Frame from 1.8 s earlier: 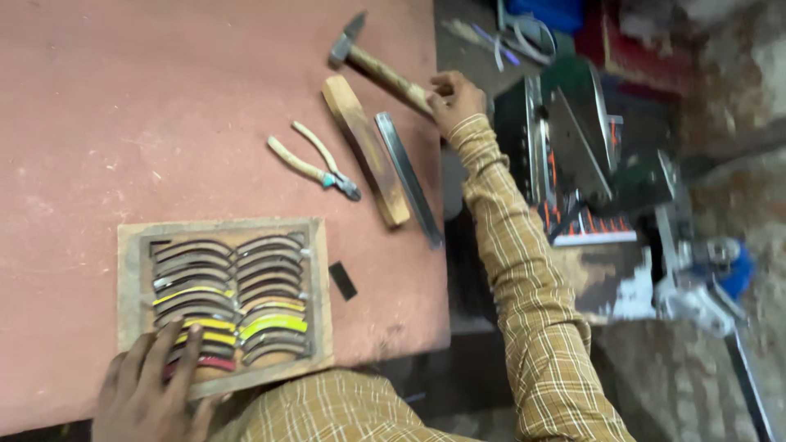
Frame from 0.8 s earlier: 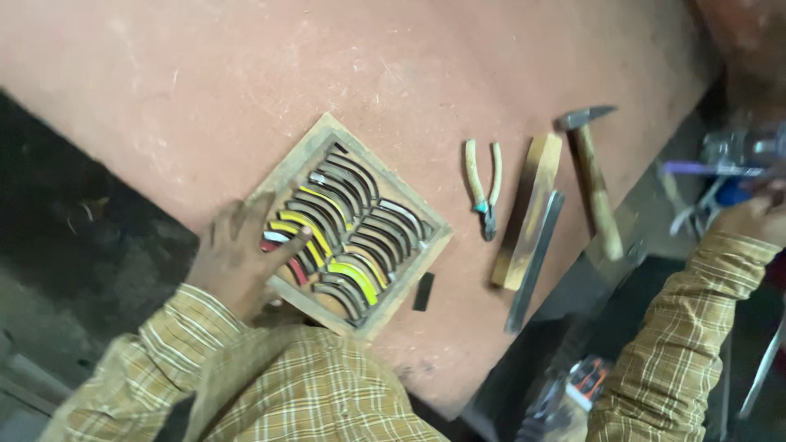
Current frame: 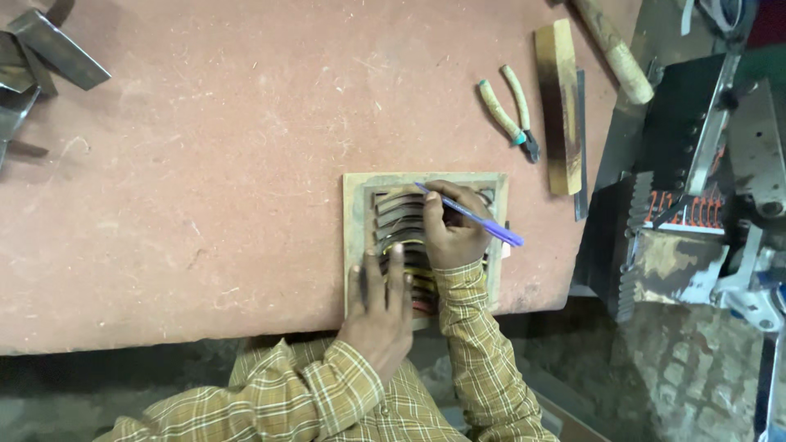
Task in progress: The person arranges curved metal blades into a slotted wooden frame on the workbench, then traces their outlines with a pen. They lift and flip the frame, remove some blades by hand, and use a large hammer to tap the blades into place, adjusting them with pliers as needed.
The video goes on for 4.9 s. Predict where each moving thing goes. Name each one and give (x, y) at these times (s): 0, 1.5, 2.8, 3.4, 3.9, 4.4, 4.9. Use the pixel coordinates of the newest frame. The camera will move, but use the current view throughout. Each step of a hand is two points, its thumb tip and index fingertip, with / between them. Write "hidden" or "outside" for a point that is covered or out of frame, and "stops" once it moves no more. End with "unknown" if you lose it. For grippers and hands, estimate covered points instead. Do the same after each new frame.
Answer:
wooden die board with curved blades: (420, 246) (417, 242) (420, 246) (420, 247) (418, 248) (431, 263) (529, 237)
purple ballpoint pen: (469, 215) (480, 221) (517, 212) (522, 212) (565, 236) (537, 321) (640, 320)
left hand: (402, 322)/(403, 274) (395, 318)/(401, 275) (395, 318)/(402, 278) (389, 319)/(399, 278) (383, 321)/(397, 279) (383, 316)/(413, 290) (477, 307)/(449, 287)
right hand: (435, 192)/(435, 184) (447, 194)/(445, 190) (480, 191)/(480, 188) (482, 188)/(482, 186) (540, 199)/(530, 195) (517, 284)/(521, 274) (621, 269)/(611, 257)

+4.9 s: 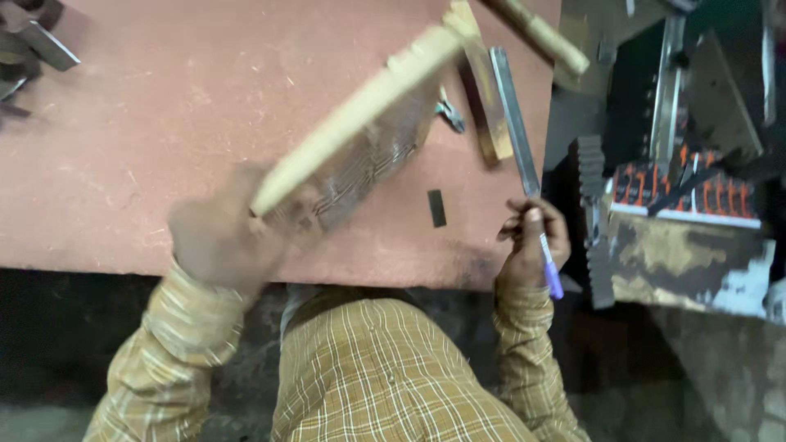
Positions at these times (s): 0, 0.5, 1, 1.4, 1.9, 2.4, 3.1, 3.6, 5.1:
wooden die board with curved blades: (362, 138) (314, 169) (288, 174) (285, 172) (291, 167) (292, 162) stops
purple ballpoint pen: (545, 254) (488, 228) (316, 159) (269, 147) (298, 159) (301, 158) (314, 168) (327, 170) (352, 185)
left hand: (309, 204)/(289, 189) (231, 179)/(220, 194) (293, 268)/(250, 221) (284, 247)/(257, 221) (286, 242)/(265, 227) (285, 239)/(267, 228) (283, 236)/(266, 223) stops
right hand: (534, 211)/(526, 201) (451, 212)/(442, 209) (271, 166)/(270, 158) (225, 151)/(224, 147) (259, 165)/(257, 160) (262, 164)/(259, 160) (274, 169)/(269, 163) (289, 175)/(285, 170) (313, 185)/(309, 181)

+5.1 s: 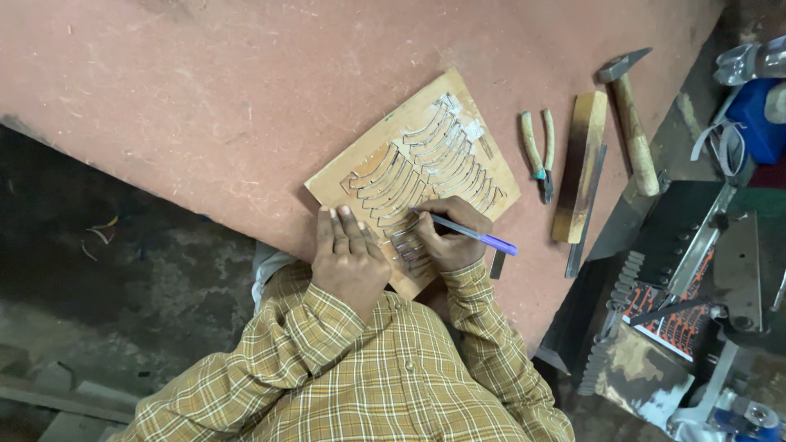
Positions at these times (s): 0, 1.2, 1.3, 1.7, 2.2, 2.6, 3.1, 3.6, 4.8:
purple ballpoint pen: (464, 231) (471, 241) (490, 246) (473, 251) (489, 256) (480, 255) (482, 253) (485, 253) (501, 263)
right hand: (424, 212)/(422, 206) (434, 227)/(432, 219) (446, 223)/(442, 221) (434, 234)/(433, 227) (447, 227)/(449, 223) (443, 234)/(443, 229) (446, 232)/(446, 226) (446, 233)/(445, 228) (454, 243)/(455, 242)

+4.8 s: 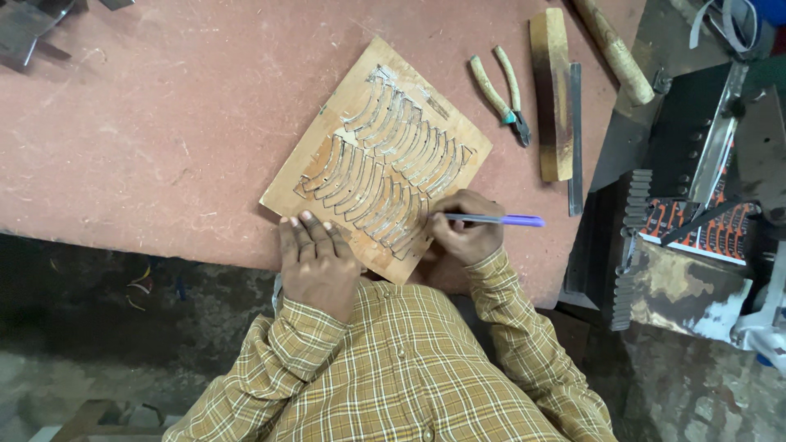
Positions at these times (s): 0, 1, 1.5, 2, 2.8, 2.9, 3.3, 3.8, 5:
purple ballpoint pen: (486, 219) (480, 232) (497, 200) (418, 98) (449, 98) (436, 109) (427, 114) (428, 115) (448, 129)
right hand: (434, 211)/(436, 209) (438, 216)/(438, 211) (454, 179)/(453, 176) (375, 90)/(372, 82) (393, 82)/(390, 79) (391, 98)/(387, 91) (384, 108)/(379, 101) (381, 107)/(376, 102) (403, 118)/(399, 112)

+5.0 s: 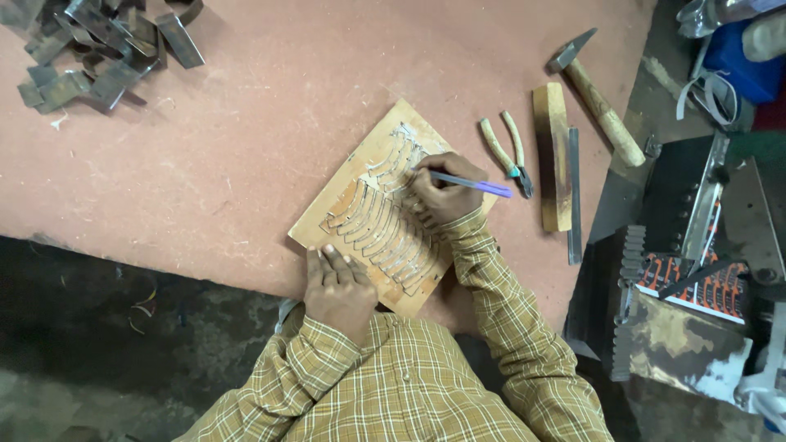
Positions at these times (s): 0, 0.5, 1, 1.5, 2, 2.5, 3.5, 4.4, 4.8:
purple ballpoint pen: (461, 180) (454, 188) (453, 187) (453, 191) (460, 200) (457, 200) (468, 206) (475, 215) (488, 217)
right hand: (421, 168)/(418, 163) (417, 182)/(415, 175) (415, 181)/(412, 175) (416, 180)/(413, 177) (423, 192)/(420, 187) (419, 190)/(419, 186) (431, 196)/(427, 194) (438, 202)/(437, 199) (447, 204)/(444, 202)

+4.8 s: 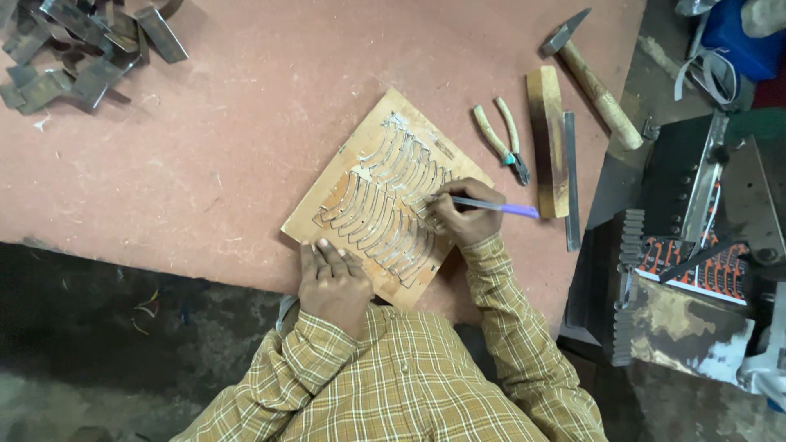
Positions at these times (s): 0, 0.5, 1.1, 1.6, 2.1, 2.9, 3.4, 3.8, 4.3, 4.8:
purple ballpoint pen: (484, 204) (480, 208) (497, 212) (479, 218) (483, 220) (482, 222) (485, 220) (510, 217) (491, 222) (508, 218)
left hand: (348, 272)/(337, 249) (348, 276)/(337, 250) (350, 283)/(336, 249) (350, 277)/(336, 248) (344, 278)/(334, 249) (348, 276)/(337, 249) (346, 276)/(336, 249) (359, 285)/(336, 251) (359, 285)/(335, 250) (348, 279)/(337, 249)
right hand: (442, 192)/(439, 190) (441, 197)/(437, 196) (456, 194)/(454, 191) (444, 208)/(443, 203) (449, 207)/(447, 203) (446, 208)/(448, 203) (445, 208)/(445, 204) (467, 207)/(464, 203) (454, 213)/(454, 208) (464, 212)/(462, 208)

